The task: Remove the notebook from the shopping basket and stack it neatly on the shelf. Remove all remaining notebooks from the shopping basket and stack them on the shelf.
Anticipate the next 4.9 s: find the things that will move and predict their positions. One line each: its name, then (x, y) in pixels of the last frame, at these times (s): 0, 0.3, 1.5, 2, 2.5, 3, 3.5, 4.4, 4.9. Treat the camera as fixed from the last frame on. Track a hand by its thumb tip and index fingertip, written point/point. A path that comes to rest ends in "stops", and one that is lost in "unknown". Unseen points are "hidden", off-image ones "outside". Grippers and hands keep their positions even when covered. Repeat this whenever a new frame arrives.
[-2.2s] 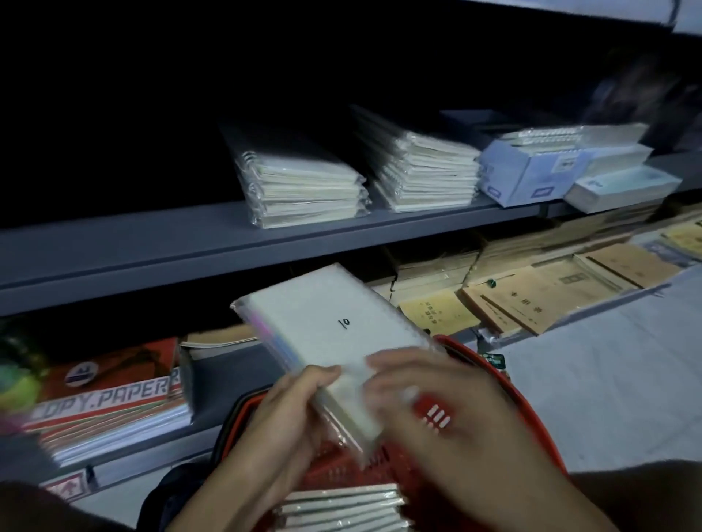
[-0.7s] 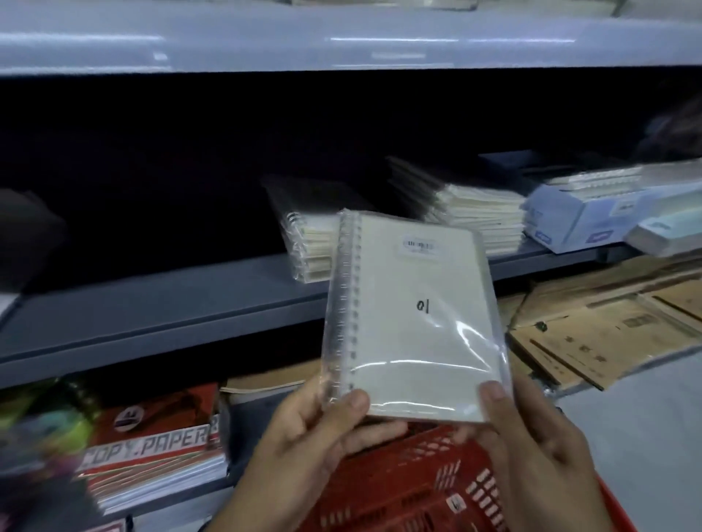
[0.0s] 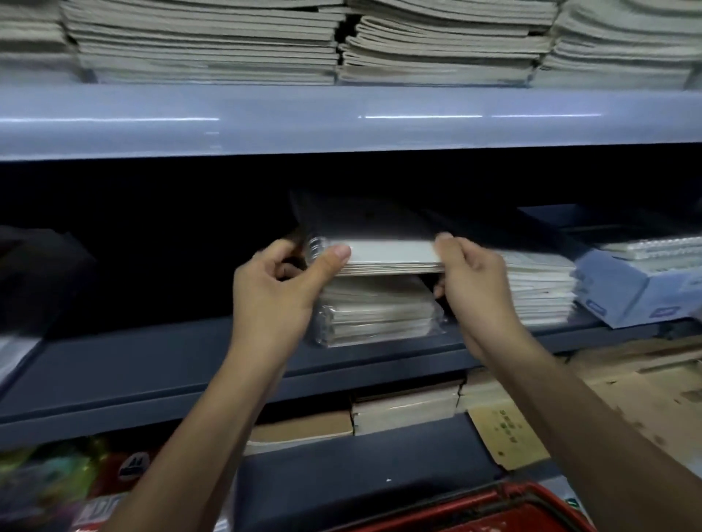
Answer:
wrapped spiral notebook marked 10: (371, 234) (362, 253) (379, 258) (380, 257) stops
wrapped white spiral notebook: hidden hidden hidden outside outside outside outside (223, 355) (229, 318)
left hand: (350, 247)/(337, 247) (342, 263)/(325, 260) (363, 308)/(322, 271) outside outside outside outside (143, 404)/(149, 381) (165, 366)/(149, 339)
right hand: (441, 234)/(429, 268) (420, 262)/(410, 294) (443, 291)/(447, 282) outside outside outside outside (286, 361)/(302, 350) (251, 356)/(280, 365)

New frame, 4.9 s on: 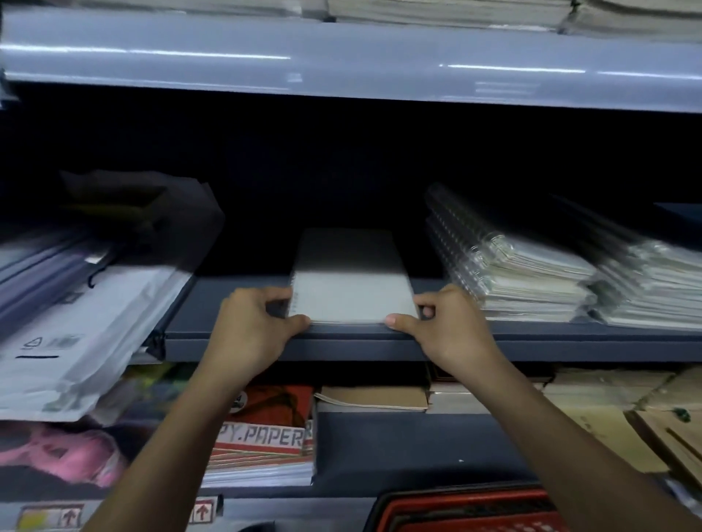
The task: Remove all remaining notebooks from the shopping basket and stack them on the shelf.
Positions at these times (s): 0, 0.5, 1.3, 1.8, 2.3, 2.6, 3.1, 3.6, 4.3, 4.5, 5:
wrapped white spiral notebook: outside outside outside outside outside outside outside outside (378, 307) (354, 300) (347, 275)
left hand: (311, 312)/(292, 286) (317, 308)/(297, 281) outside outside outside outside outside outside (302, 353)/(313, 314) (290, 322)/(295, 309) (316, 306)/(287, 272)
right hand: (384, 315)/(410, 328) (417, 311)/(430, 298) outside outside outside outside outside outside (454, 359)/(461, 301) (407, 336)/(422, 303) (397, 317)/(417, 287)

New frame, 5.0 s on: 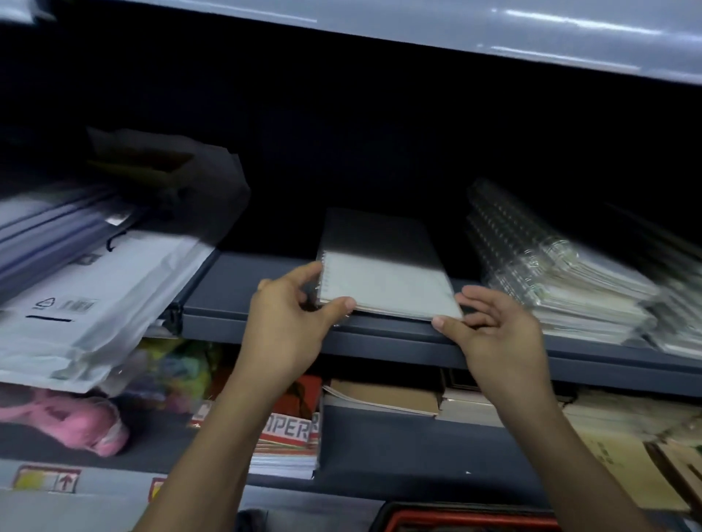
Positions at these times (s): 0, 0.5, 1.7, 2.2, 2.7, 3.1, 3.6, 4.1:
wrapped white spiral notebook: (382, 267) (376, 258) (362, 252) stops
wrapped white spiral notebook: hidden hidden outside outside outside outside outside (467, 400)
left hand: (351, 295)/(320, 256) (338, 288)/(314, 245) outside outside outside outside outside (364, 471)/(371, 387)
right hand: (435, 317)/(459, 287) (444, 304)/(458, 284) outside outside outside outside outside (589, 521)/(616, 454)

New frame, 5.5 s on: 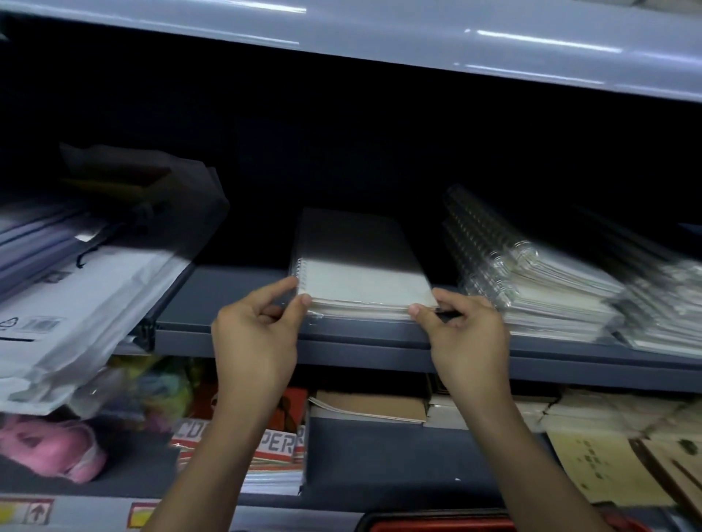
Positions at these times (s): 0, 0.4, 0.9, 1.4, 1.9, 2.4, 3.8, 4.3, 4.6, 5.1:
wrapped white spiral notebook: outside outside outside outside outside hidden (368, 292) (357, 252) stops
left hand: (305, 292)/(292, 274) (325, 339)/(315, 326) outside outside outside outside (306, 347)/(288, 312) (304, 272)/(285, 256) (312, 310)/(290, 286) outside
right hand: (414, 302)/(432, 287) (506, 416)/(505, 408) outside outside outside unknown

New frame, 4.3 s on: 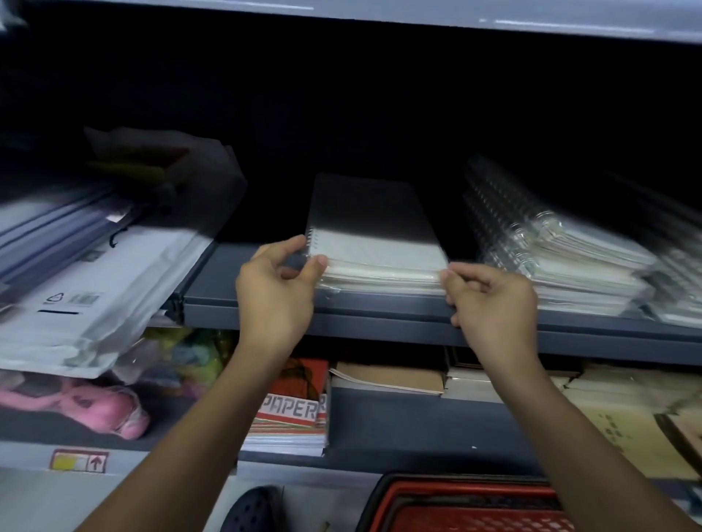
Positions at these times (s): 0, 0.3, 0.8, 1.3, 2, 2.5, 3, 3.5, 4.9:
wrapped white spiral notebook: outside outside outside outside outside (629, 515) (410, 321) (379, 268) (362, 228)
left hand: (320, 248)/(302, 232) (327, 284)/(306, 261) outside/(439, 523) outside outside outside/(458, 461) (314, 398)/(323, 337) (317, 337)/(292, 292) outside
right hand: (446, 265)/(447, 260) (472, 312)/(472, 299) outside outside outside outside (526, 372)/(525, 328) (464, 353)/(475, 312) outside

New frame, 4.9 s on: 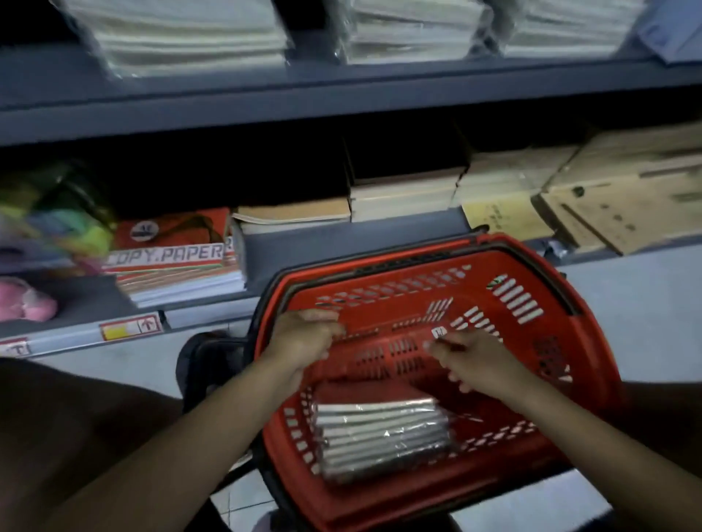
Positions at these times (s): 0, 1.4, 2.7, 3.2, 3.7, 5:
wrapped white spiral notebook: (373, 404) (481, 277) outside outside outside outside
wrapped white spiral notebook: hidden (375, 449) hidden hidden hidden (382, 402)
left hand: (345, 327)/(342, 316) (374, 298)/(375, 253) outside (47, 3)/outside (97, 54)/(65, 35) (329, 399)/(336, 379)
right hand: (423, 341)/(433, 356) (579, 315)/(581, 296) (236, 1)/(263, 12) (242, 24)/(269, 6) (292, 52)/(296, 44) (409, 388)/(415, 385)

